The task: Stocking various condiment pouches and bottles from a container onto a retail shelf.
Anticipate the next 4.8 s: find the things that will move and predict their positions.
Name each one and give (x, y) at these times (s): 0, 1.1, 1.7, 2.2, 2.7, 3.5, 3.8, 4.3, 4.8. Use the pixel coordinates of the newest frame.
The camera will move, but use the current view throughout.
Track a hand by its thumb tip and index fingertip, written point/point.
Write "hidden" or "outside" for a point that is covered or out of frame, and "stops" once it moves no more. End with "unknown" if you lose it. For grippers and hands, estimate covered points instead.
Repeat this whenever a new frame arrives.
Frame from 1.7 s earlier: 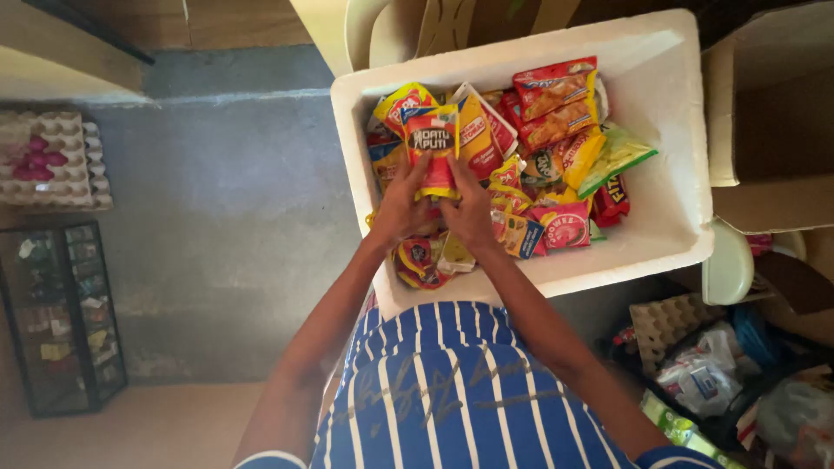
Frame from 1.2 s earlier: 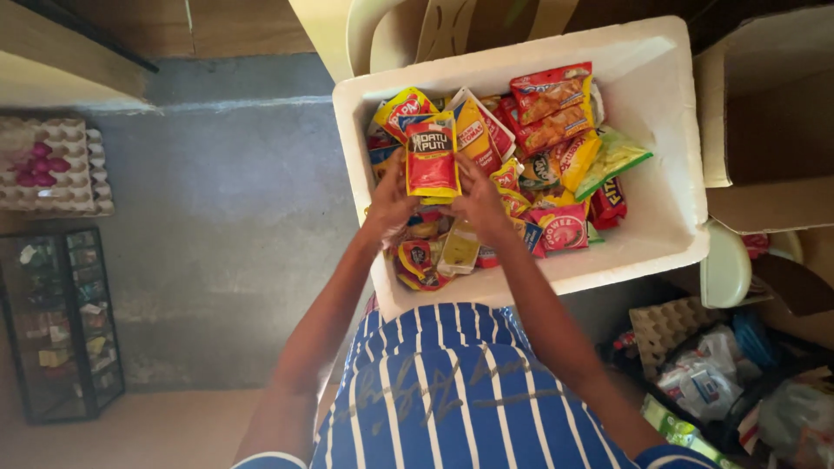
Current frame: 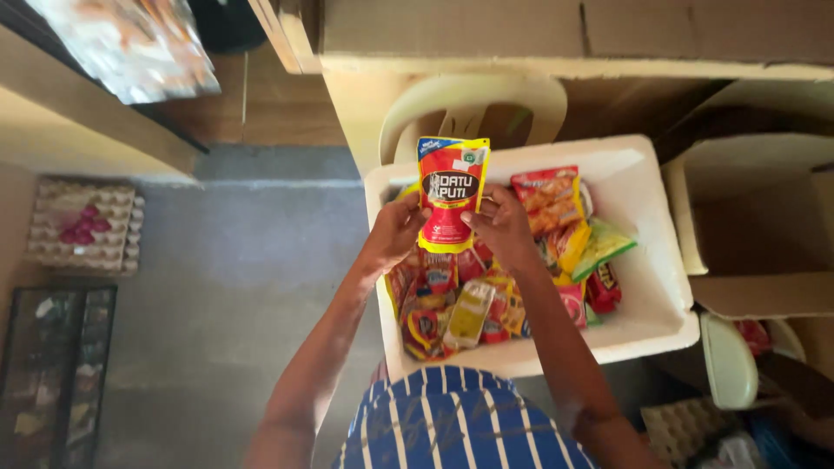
red Datu Puti pouch: (450, 194) outside outside outside outside outside outside outside outside
left hand: (432, 211)/(441, 201) outside outside outside outside outside outside outside outside
right hand: (463, 215)/(469, 194) outside outside outside outside outside outside outside outside

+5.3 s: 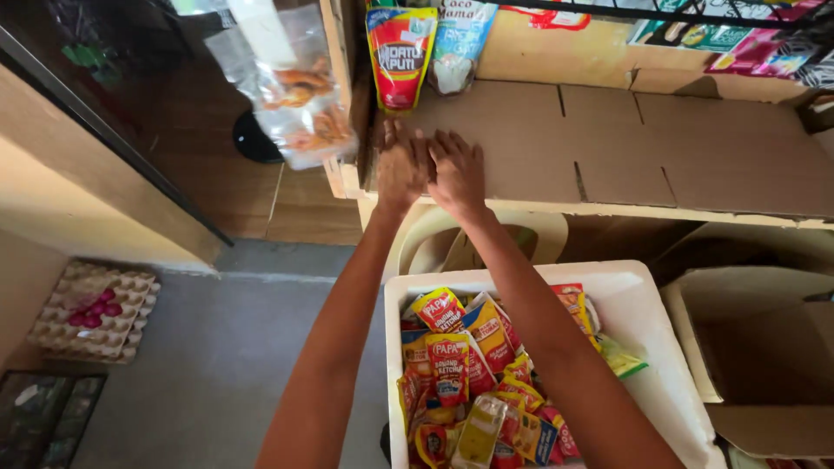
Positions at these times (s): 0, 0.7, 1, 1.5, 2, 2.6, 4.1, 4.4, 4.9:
Papa banana ketchup pouch: (440, 313) (440, 313) (440, 313) (445, 323) (434, 330) (458, 361) (441, 354) (456, 335) (515, 256)
left hand: (421, 136)/(397, 119) (434, 174)/(424, 143) (455, 260)/(451, 225) (439, 337)/(428, 304) (429, 340)/(404, 317) (440, 344)/(451, 348) (437, 374)/(434, 352) (439, 347)/(437, 331) (478, 261)/(476, 239)
right hand: (430, 159)/(429, 139) (456, 178)/(443, 148) (472, 257)/(458, 229) (451, 318)/(449, 299) (443, 338)/(447, 332) (470, 328)/(463, 337) (451, 368)/(447, 353) (462, 347)/(469, 327) (505, 264)/(513, 243)

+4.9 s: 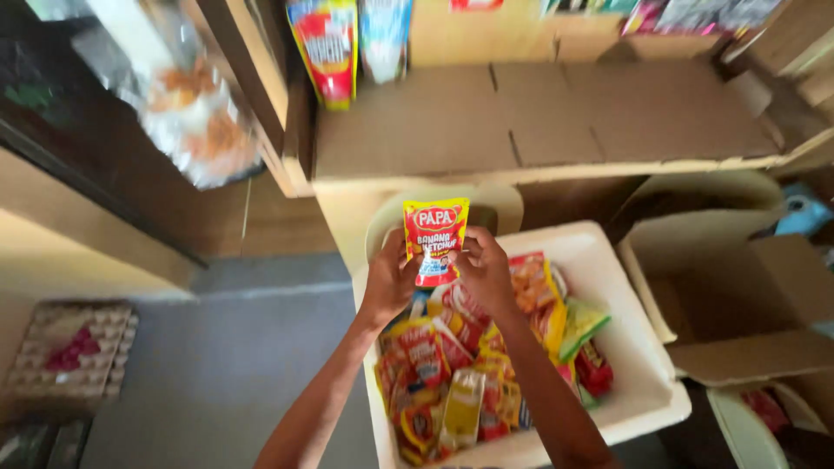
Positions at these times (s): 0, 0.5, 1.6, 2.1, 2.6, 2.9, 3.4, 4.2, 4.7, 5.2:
Papa banana ketchup pouch: (434, 241) (452, 82) (443, 3) (438, 34) (438, 34) hidden hidden hidden hidden hidden
Papa banana ketchup pouch: (424, 352) (424, 352) (424, 352) (424, 352) (424, 352) (424, 352) (426, 343) (438, 333) (441, 334) (448, 323)
left hand: (422, 253)/(419, 234) (429, 110)/(419, 89) (427, 73)/(419, 42) (425, 93)/(414, 50) (441, 145)/(442, 102) (436, 231)/(438, 196) (412, 332)/(409, 306) (435, 354)/(433, 333) (436, 352)/(416, 326) (447, 360)/(438, 330)
right hand: (452, 253)/(456, 233) (458, 107)/(462, 95) (446, 67)/(451, 47) (459, 82)/(457, 66) (454, 133)/(453, 102) (448, 222)/(441, 198) (424, 328)/(420, 309) (451, 319)/(455, 317) (444, 338)/(458, 313) (454, 360)/(447, 333)

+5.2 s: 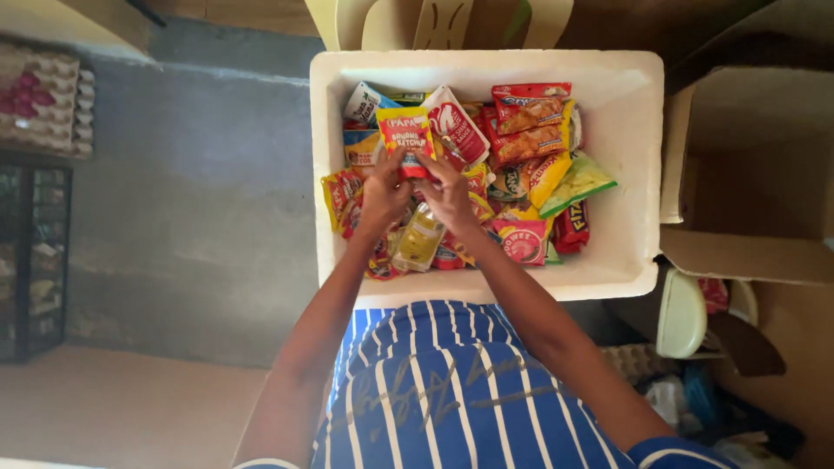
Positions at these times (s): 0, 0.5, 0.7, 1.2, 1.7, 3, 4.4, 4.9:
Papa banana ketchup pouch: (408, 142) (408, 149) (406, 152) (418, 150) (413, 151) (454, 27) outside outside
left hand: (408, 181)/(404, 146) (407, 181)/(403, 158) (409, 182)/(394, 155) (406, 188)/(384, 164) (404, 190)/(399, 177) (426, 60)/(416, 53) outside outside
right hand: (417, 183)/(415, 151) (425, 183)/(417, 158) (427, 187)/(423, 159) (426, 184)/(414, 156) (414, 187)/(404, 172) (476, 53)/(476, 31) outside outside

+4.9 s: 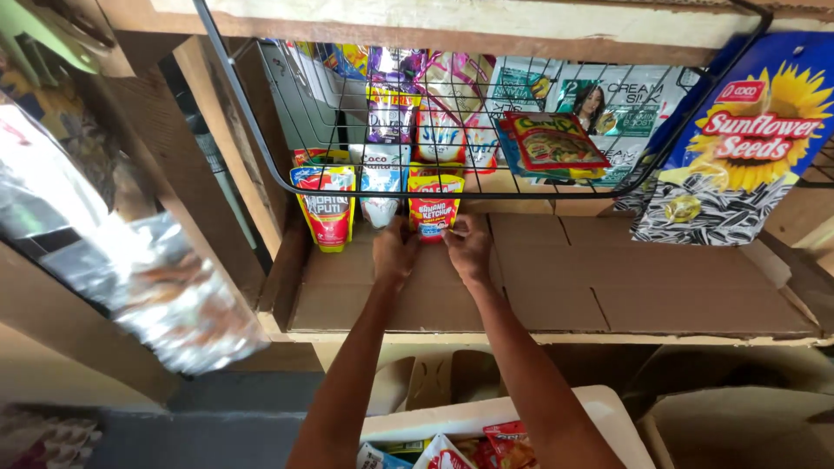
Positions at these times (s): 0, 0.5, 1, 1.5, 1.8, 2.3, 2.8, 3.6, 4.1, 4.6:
blue and white Coco Mama pouch: (380, 459) (380, 459) (380, 459) (380, 459) (380, 459) (380, 459) outside outside outside outside
left hand: (419, 234)/(409, 226) (418, 236)/(409, 231) (415, 243)/(395, 225) (411, 287)/(408, 265) (418, 386)/(415, 369) outside outside outside outside outside
right hand: (442, 229)/(451, 218) (441, 232)/(449, 225) (451, 241)/(454, 230) (456, 275)/(454, 261) (440, 378)/(427, 363) outside/(404, 468) outside outside outside outside

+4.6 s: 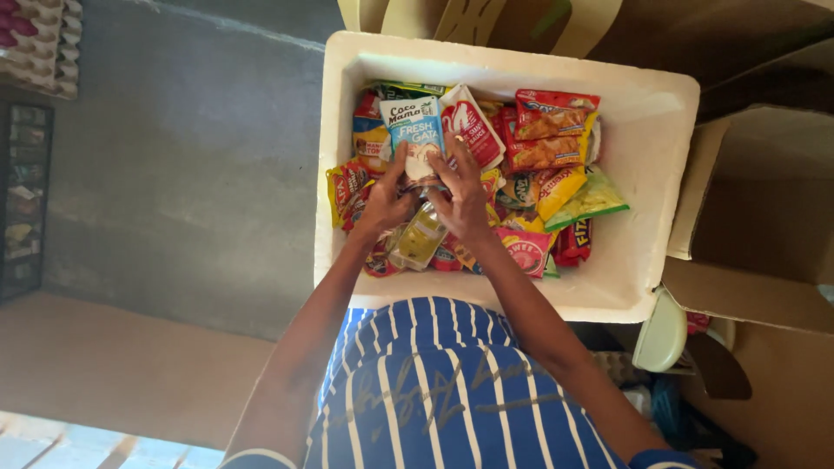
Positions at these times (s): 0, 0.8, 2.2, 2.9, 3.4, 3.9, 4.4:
blue and white Coco Mama pouch: (417, 138) (421, 147) (422, 164) (426, 153) outside hidden hidden
left hand: (417, 189)/(402, 138) (420, 186)/(389, 142) (398, 165)/(405, 162) (422, 172)/(409, 140) (441, 47)/outside outside unknown
right hand: (434, 184)/(434, 150) (423, 185)/(407, 162) (451, 163)/(448, 167) (439, 162)/(444, 153) (478, 25)/outside outside outside

